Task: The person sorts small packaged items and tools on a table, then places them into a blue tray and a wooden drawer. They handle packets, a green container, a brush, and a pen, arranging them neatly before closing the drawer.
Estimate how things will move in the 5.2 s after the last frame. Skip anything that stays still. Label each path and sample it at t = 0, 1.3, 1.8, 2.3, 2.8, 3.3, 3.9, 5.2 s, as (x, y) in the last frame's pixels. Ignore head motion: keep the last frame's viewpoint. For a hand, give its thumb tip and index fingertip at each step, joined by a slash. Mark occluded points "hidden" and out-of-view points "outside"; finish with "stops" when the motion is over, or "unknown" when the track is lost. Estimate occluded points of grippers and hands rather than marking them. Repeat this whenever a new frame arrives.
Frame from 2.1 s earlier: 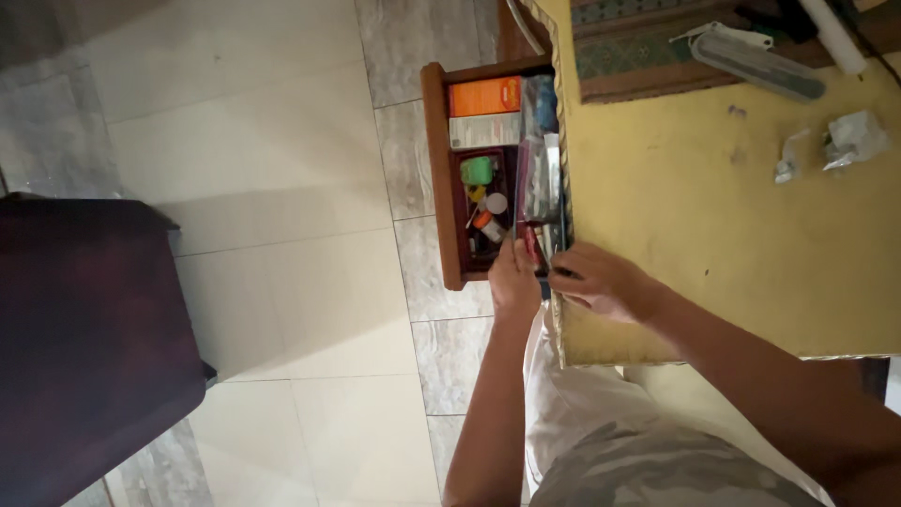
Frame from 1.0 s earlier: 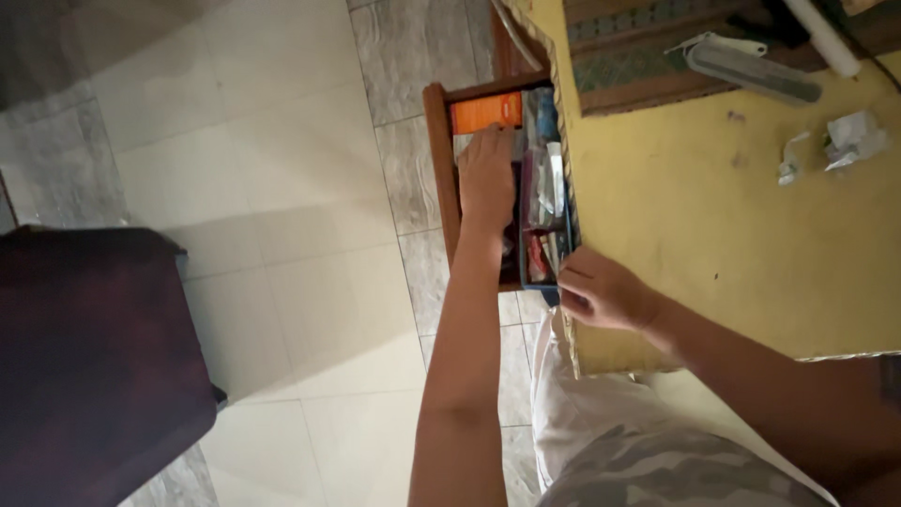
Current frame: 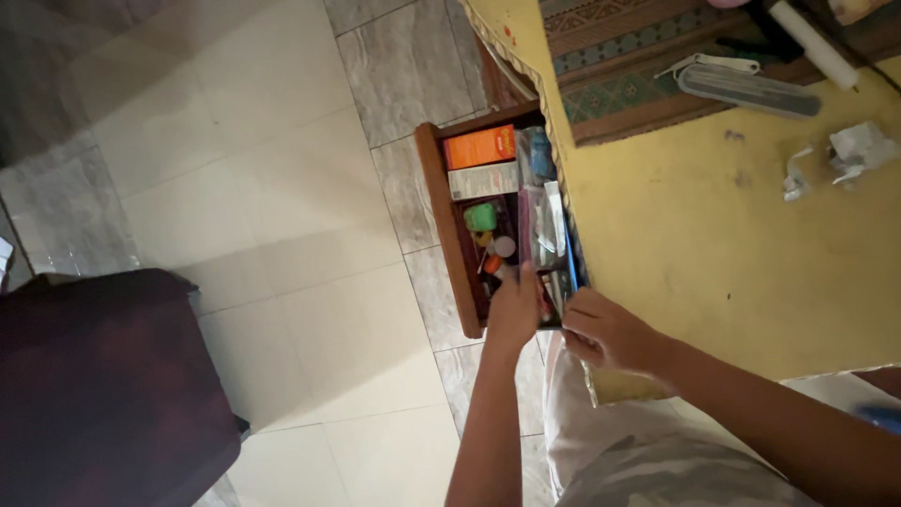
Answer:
blue tray of packets: (545, 225) (468, 353) (496, 362) (488, 357) (487, 351) (487, 285) (433, 306) (473, 261)
orange box: (479, 146) (479, 146) (468, 141) (458, 148) (471, 123) (701, 82) (693, 100) (693, 100)
white printed box: (483, 180) (483, 180) (483, 180) (450, 195) (466, 182) (694, 138) (689, 152) (689, 152)
maroon basket with green container and small bottles: (490, 246) (490, 246) (490, 246) (490, 246) (490, 246) (482, 255) (475, 263) (519, 225)
left hand: (526, 261)/(523, 271) (468, 419)/(492, 410) (488, 421)/(508, 416) (480, 416)/(502, 414) (477, 408)/(498, 408) (479, 348)/(496, 341) (434, 368)/(458, 360) (469, 317)/(485, 326)
right hand: (567, 338)/(572, 332) (491, 175)/(528, 145) (471, 150)/(508, 121) (458, 164)/(480, 121) (490, 129)/(498, 88) (735, 93)/(749, 53) (504, 255)/(505, 229) (515, 267)/(500, 235)

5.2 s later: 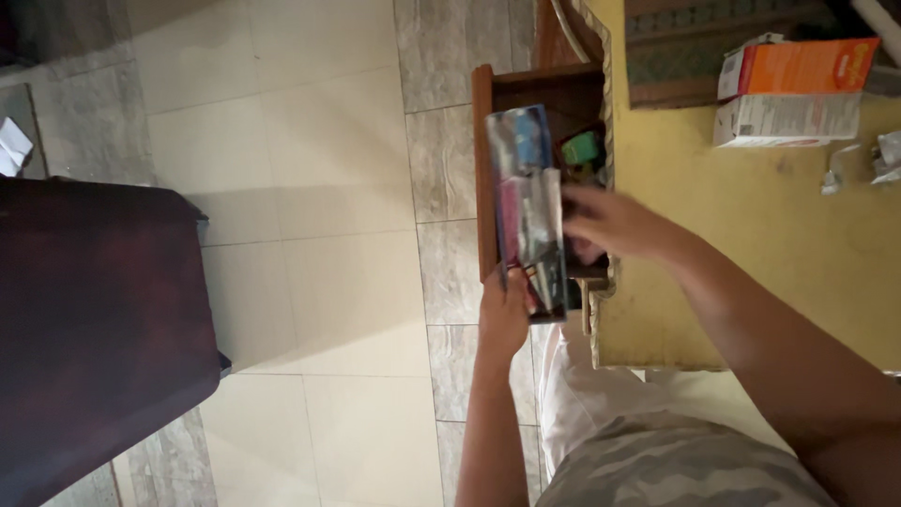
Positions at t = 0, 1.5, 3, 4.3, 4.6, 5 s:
blue tray of packets: (528, 214) (528, 176) (531, 167) stops
orange box: (802, 68) (802, 68) (810, 62) (653, 51) (564, 93) (567, 90)
maroon basket with green container and small bottles: (586, 183) (595, 185) (579, 204) (587, 197) (594, 206) (594, 206)
left hand: (515, 268)/(527, 282) (519, 270)/(509, 269) (575, 260)/(574, 260) (589, 224)/(593, 191) (579, 184)/(566, 152) (575, 185)/(563, 154)
right hand: (571, 226)/(559, 194) (542, 220)/(558, 186) (773, 128)/(825, 31) (658, 54)/(659, 22) (575, 116)/(560, 98) (587, 109)/(577, 102)

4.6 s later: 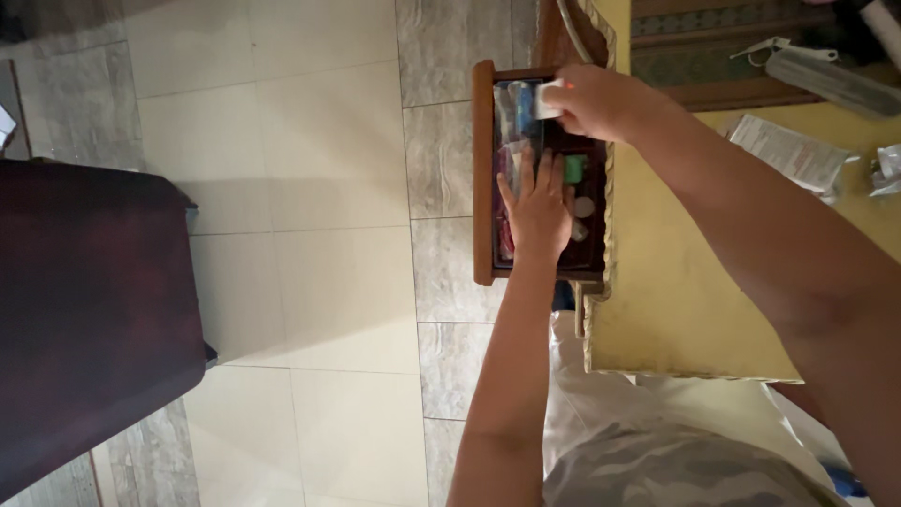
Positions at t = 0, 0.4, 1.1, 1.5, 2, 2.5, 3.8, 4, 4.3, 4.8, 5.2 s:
orange box: (553, 99) (556, 97) (562, 95) (586, 96) stops
white printed box: (788, 154) (788, 154) (788, 154) (757, 142) (562, 121) (565, 136) (561, 133) (567, 132) (567, 133) stops
left hand: (568, 189)/(556, 156) (564, 189)/(554, 158) (567, 193)/(555, 161) (568, 196)/(554, 164) (563, 199)/(551, 170) (569, 194)/(557, 159) (518, 294)/(526, 277) (524, 291)/(532, 274) (559, 233)/(566, 206) (544, 204)/(537, 165) (549, 204)/(543, 170)
right hand: (566, 121)/(552, 102) (579, 114)/(569, 106) (564, 101)/(572, 77) (744, 188)/(739, 112) (561, 144)/(549, 102) (572, 145)/(551, 136) (573, 128)/(567, 121) (580, 114)/(572, 111) (582, 128)/(551, 112) (567, 154)/(553, 113) (577, 157)/(573, 151)

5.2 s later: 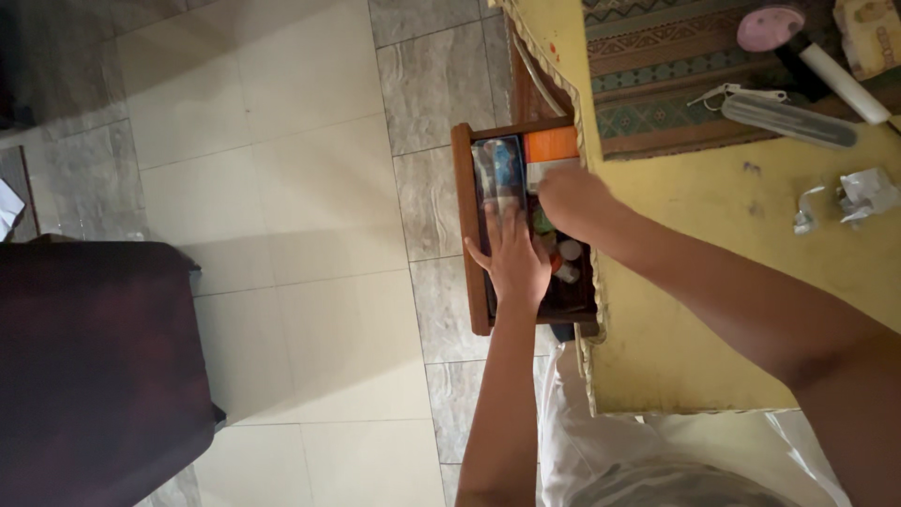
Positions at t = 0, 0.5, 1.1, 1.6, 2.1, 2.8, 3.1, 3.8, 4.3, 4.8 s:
long translucent grey case: (788, 120) (750, 108) (705, 155) (540, 289) (537, 274) (533, 254) (533, 254) hidden hidden hidden
small black and white tools with cord: (759, 89) (759, 89) (759, 89) (759, 89) (759, 89) (744, 96) (712, 118) (523, 296) (551, 296) (551, 288)
left hand: (529, 242)/(520, 211) (545, 304)/(548, 280) (545, 305)/(548, 280) (506, 308)/(507, 283) (555, 316)/(546, 292) (552, 319)/(555, 296) (551, 319)/(554, 296) (517, 296)/(512, 279) (555, 314)/(526, 283) (556, 304)/(522, 274)
right hand: (550, 198)/(547, 192) (740, 119)/(748, 101) (708, 166)/(718, 139) (539, 273)/(549, 245) (534, 254)/(542, 239) (748, 113)/(760, 86) (725, 128)/(735, 112) (549, 286)/(544, 286) (557, 277)/(535, 275) (528, 286)/(522, 273)

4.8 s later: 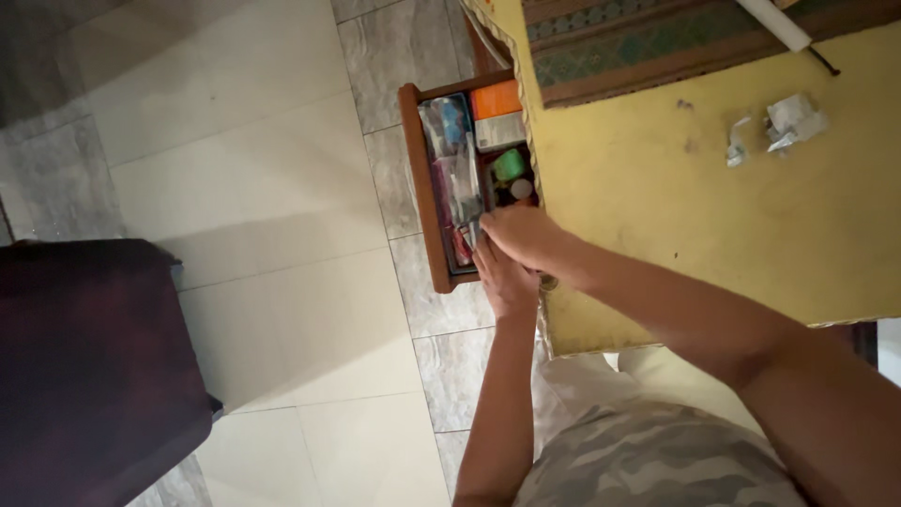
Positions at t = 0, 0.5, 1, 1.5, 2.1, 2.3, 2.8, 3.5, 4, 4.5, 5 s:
wooden drawer: (474, 182) (474, 182) (474, 182) (474, 182) (474, 182) (474, 182) (474, 182) (474, 182) (474, 182) (494, 173) (479, 178)
white tube: (774, 21) (774, 21) (774, 21) (759, 21) (581, 161) (515, 213) (514, 184) (515, 205) (515, 205) (515, 205) hidden
left hand: (526, 253)/(491, 225) (517, 254)/(495, 221) (499, 245)/(486, 218) (512, 243)/(504, 216) (472, 247)/(472, 228) (465, 254)/(464, 237) (512, 259)/(501, 229) (518, 256)/(501, 232) (460, 274)/(439, 251) (457, 223)/(439, 205) (439, 214)/(435, 195)
right hand: (498, 238)/(492, 226) (570, 199)/(555, 192) (757, 73)/(754, 65) (781, 54)/(780, 24) (591, 160)/(584, 115) (519, 215)/(511, 182) (511, 208)/(512, 196) (502, 231)/(500, 224) (602, 110)/(591, 112) (544, 165)/(522, 146) (474, 222)/(471, 173)

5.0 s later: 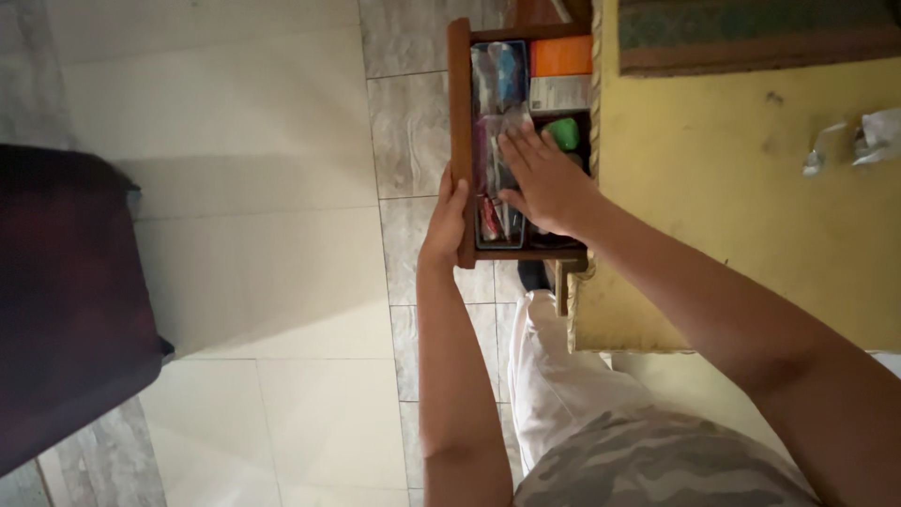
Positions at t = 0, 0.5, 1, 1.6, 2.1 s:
wooden drawer: (521, 144) (547, 119) (580, 245) hidden hidden
crumpled foil wrappers: (864, 139) (864, 139) (864, 139) (842, 122) (741, 124)
left hand: (466, 178)/(461, 156) (520, 168)/(544, 162) (565, 169)/(583, 173) (678, 192)/(636, 143) (751, 214)/(712, 168)
right hand: (504, 192)/(509, 136) (543, 183)/(543, 158) (747, 194)/(746, 183) (782, 155)/(854, 97) (736, 120)/(738, 131)

